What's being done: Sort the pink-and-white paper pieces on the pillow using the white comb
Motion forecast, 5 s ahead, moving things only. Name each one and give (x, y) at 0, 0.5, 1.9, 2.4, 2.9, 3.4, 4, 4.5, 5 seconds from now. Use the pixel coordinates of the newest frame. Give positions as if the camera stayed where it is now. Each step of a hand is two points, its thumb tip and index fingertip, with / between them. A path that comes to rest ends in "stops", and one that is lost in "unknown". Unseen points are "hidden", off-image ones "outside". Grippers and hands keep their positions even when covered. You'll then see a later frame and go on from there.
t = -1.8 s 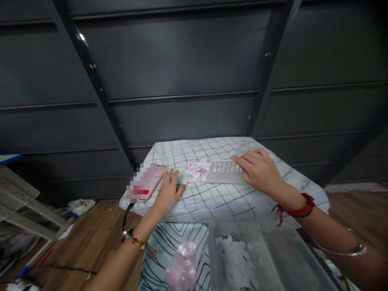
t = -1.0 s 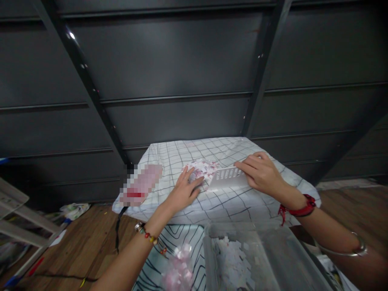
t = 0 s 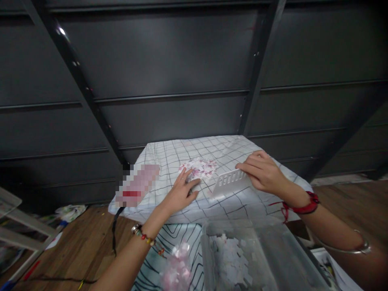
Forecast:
white plastic comb: (232, 182) (241, 187) (209, 195) (223, 179) (229, 214) (217, 215) (213, 201) (211, 170) (193, 176)
pile of pink-and-white paper pieces: (198, 168) (198, 168) (198, 168) (198, 168) (198, 168) (198, 168) (198, 168) (186, 172) (186, 171)
left hand: (196, 192)/(200, 182) (196, 192)/(201, 182) (176, 186)/(178, 177) (178, 186)/(179, 176) (184, 186)/(185, 177) (184, 186)/(185, 177) (184, 187)/(186, 177) (182, 186)/(178, 172) (182, 193)/(176, 176)
right hand: (247, 169)/(234, 170) (258, 171)/(244, 173) (230, 193)/(220, 194) (241, 170)/(232, 169) (248, 199)/(236, 202) (231, 200)/(225, 205) (229, 188)/(219, 191) (227, 164)/(218, 161) (208, 167)/(198, 167)

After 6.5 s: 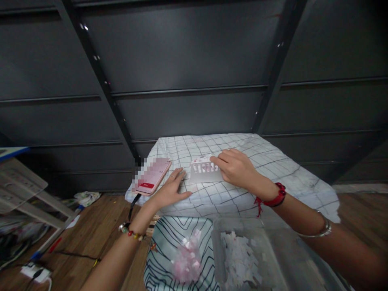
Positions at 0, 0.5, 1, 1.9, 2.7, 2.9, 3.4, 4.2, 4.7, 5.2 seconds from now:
white plastic comb: (206, 171) (212, 177) (210, 186) (231, 171) (226, 182) (229, 178) (228, 187) (217, 172) stops
left hand: (190, 193)/(186, 171) (189, 194)/(184, 172) (182, 181)/(182, 170) (204, 187)/(196, 165) (187, 176)/(186, 160) (189, 182)/(187, 165) (190, 184)/(186, 167) (188, 174)/(184, 162) (192, 178)/(186, 162) (193, 178)/(186, 162)
right hand: (221, 163)/(212, 162) (231, 167)/(219, 167) (231, 176)/(218, 176) (250, 164)/(239, 163) (248, 173)/(234, 172) (249, 172)/(237, 170) (251, 179)/(236, 176) (234, 164)/(223, 161) stops

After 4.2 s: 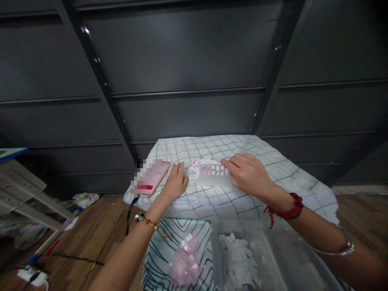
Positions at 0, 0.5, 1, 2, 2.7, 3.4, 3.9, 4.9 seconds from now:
right hand: (232, 166)/(222, 163) (232, 166)/(222, 163) (233, 168)/(222, 164) (239, 168)/(227, 165) (235, 169)/(223, 165) (239, 170)/(227, 166) (236, 169)/(225, 167) (236, 173)/(225, 171)

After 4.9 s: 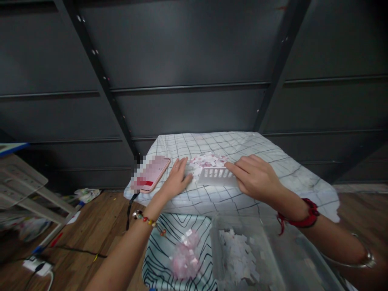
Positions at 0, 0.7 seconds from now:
white plastic comb: (218, 176) (213, 189)
left hand: (190, 175)/(187, 159) (179, 174)/(178, 160)
right hand: (238, 170)/(226, 167) (234, 178)/(223, 179)

